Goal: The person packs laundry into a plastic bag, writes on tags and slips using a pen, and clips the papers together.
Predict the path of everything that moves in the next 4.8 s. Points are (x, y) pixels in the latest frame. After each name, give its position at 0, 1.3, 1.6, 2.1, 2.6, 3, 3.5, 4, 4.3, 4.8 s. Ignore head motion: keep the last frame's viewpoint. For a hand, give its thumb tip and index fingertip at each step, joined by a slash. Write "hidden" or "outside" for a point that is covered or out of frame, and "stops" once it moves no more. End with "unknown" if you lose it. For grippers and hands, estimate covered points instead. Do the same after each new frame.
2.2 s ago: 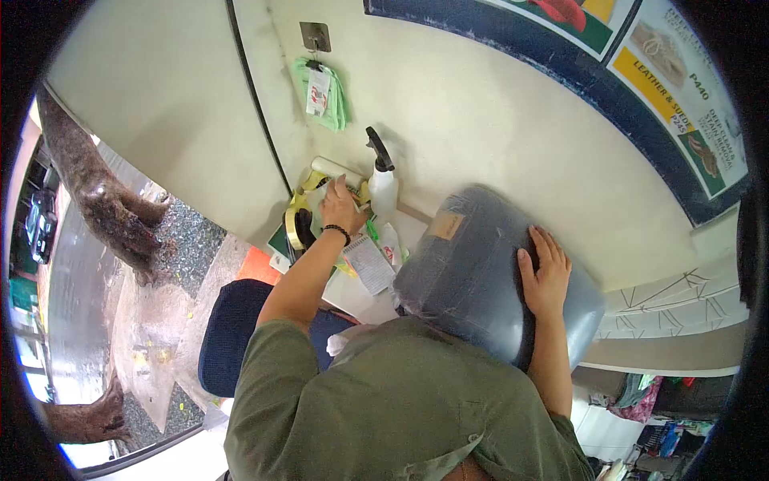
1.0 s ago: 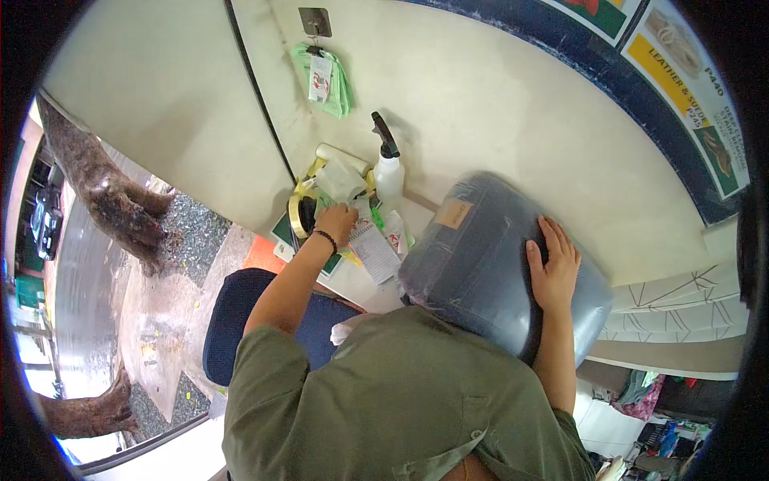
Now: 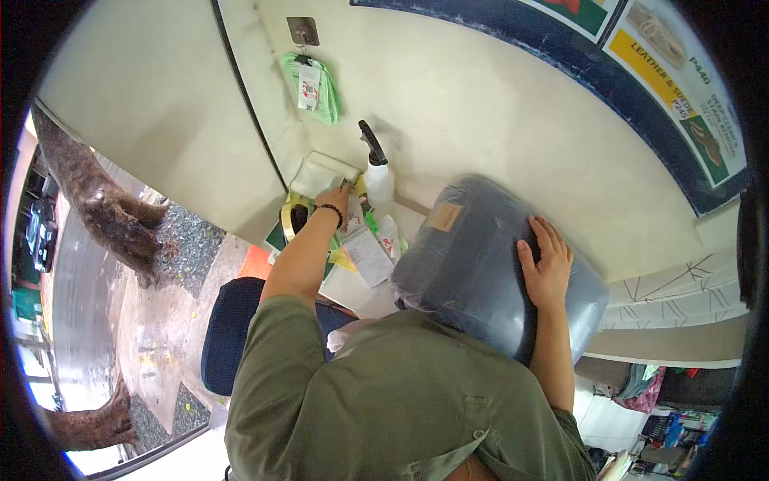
left hand: (343, 229)/(348, 190) (343, 228)/(341, 221) (347, 226)/(347, 220) (343, 213)/(344, 208) (346, 216)/(345, 196) (342, 216)/(338, 211) outside/(604, 435) (429, 251)/(418, 248) (355, 222)/(351, 217) (355, 218)/(334, 209)

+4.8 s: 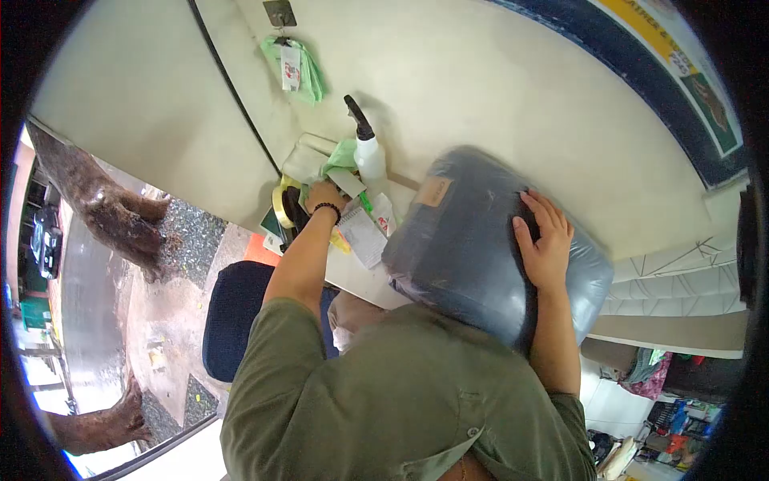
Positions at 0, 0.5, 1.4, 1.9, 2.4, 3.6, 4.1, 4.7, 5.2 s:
small white printed tag: hidden hidden (479, 270) (527, 240) (529, 240) (522, 236) (521, 242) stops
left hand: (348, 198)/(327, 189) (344, 185)/(341, 184) (482, 255)/(477, 241) (324, 209)/(321, 208) (312, 193)/(316, 186) (514, 307)/(521, 254) stops
right hand: (517, 221)/(526, 196) (519, 221)/(527, 197) (480, 263)/(489, 218) (551, 237)/(570, 214) (558, 233)/(570, 216) (524, 207)/(535, 219) (518, 216)/(533, 228) stops

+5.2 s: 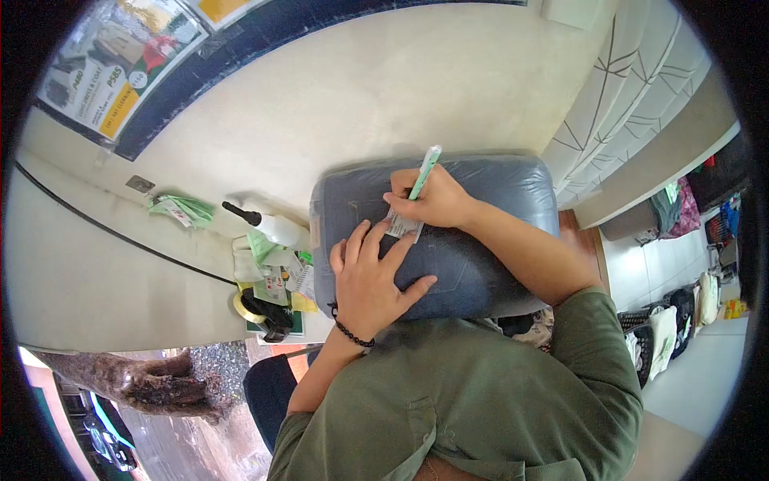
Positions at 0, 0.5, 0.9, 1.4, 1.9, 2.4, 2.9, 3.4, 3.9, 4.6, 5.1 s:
mint green pen: (424, 173) (419, 175) (418, 175) (420, 174) (423, 173) (445, 154) (430, 177) (420, 180) (422, 176) (434, 187) (427, 193)
right hand: (388, 202)/(409, 198) (385, 203)/(404, 199) (385, 199)/(401, 195) (387, 197)/(405, 195) (392, 193)/(412, 193) (395, 178)/(419, 186) (390, 210)/(416, 208) (391, 211)/(409, 206) (390, 205)/(413, 201) (396, 215)/(416, 213) (396, 219)/(415, 214)

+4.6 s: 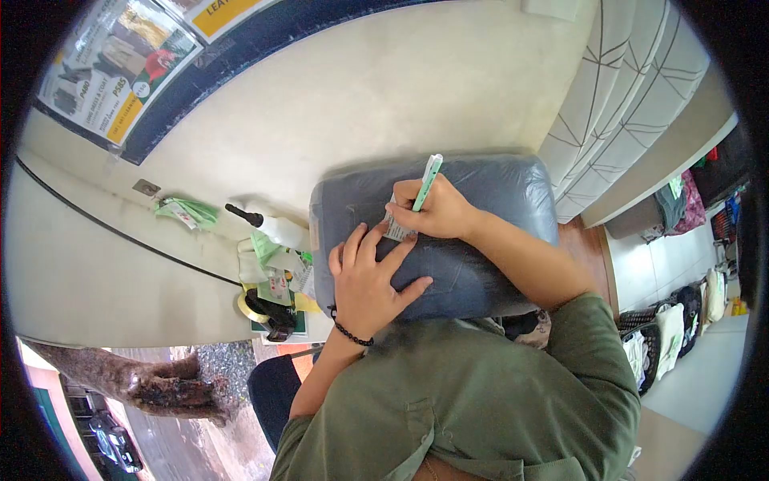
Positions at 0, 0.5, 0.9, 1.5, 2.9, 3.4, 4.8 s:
mint green pen: (427, 184) (419, 191) (419, 190) (419, 186) (445, 162) (446, 142) (426, 168)
green slips with black binder clip: (263, 247) (263, 247) (263, 247) (263, 247) (263, 247) (263, 247) (352, 280)
left hand: (431, 281)/(409, 240) (432, 281)/(409, 242) (432, 281)/(409, 242) (431, 282)/(409, 242) (423, 282)/(403, 241) (274, 263)/(250, 251) (328, 280)/(319, 266)
right hand: (390, 213)/(410, 210) (390, 216)/(409, 211) (389, 214)/(408, 210) (392, 215)/(407, 208) (406, 165)/(423, 185) (434, 128)/(428, 155) (399, 181)/(397, 186)

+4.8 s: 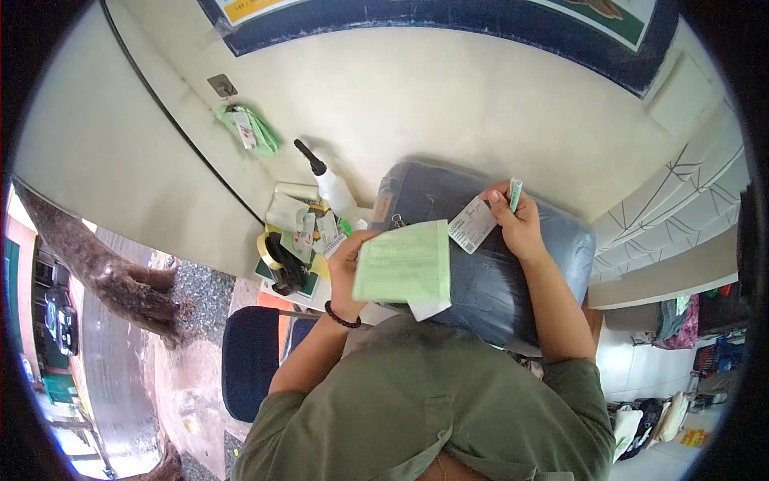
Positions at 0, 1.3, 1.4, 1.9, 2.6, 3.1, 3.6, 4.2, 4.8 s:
small white printed tag: (473, 224) (472, 222) (472, 222) (470, 222) (471, 222) (488, 197) (450, 231) (449, 238) (448, 239)
mint green pen: (514, 196) (509, 196) (510, 196) (501, 202) (497, 200) (478, 205) (437, 287) (451, 296) (453, 292)
green slips with black binder clip: (404, 265) (304, 207) stops
green slips and receipts with green clothespin: (354, 227) (354, 227) (354, 227) (354, 227) (357, 211) (407, 238) (422, 237) (427, 228) (429, 233)
left hand: (387, 256)/(384, 239) (342, 236)/(335, 229) (351, 232)/(340, 230) (326, 219)/(324, 213) (354, 213)/(345, 206) (376, 221)/(364, 195) (410, 249)/(396, 200) (430, 282)/(430, 259) (432, 299)/(436, 271)
right hand: (488, 196)/(481, 199) (483, 193)/(480, 201) (484, 193)/(481, 201) (480, 199)/(478, 203) (478, 199)/(478, 198) (474, 221)/(483, 199) (454, 270)/(454, 262) (454, 285)/(456, 267) (457, 277)/(462, 267)

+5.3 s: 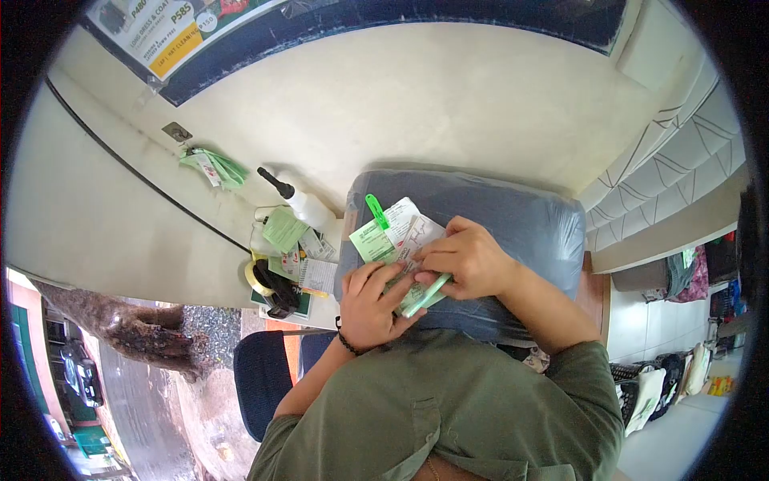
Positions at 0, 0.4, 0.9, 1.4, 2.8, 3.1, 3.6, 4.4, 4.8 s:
mint green pen: (425, 296) (480, 217) (465, 213) (467, 218) (463, 221) (462, 217) (466, 211) (465, 210) (481, 193)
green slips and receipts with green clothespin: (392, 240) (408, 251) stops
left hand: (423, 308)/(415, 275) (442, 325)/(431, 270) (454, 325)/(438, 264) stops
right hand: (427, 280)/(431, 269) (444, 222)/(442, 235) (420, 234)/(442, 237) (422, 234)/(444, 240) (424, 236)/(437, 234) (423, 233)/(437, 233) (427, 226)/(444, 228) (428, 221)/(448, 226) (447, 189)/(463, 211)

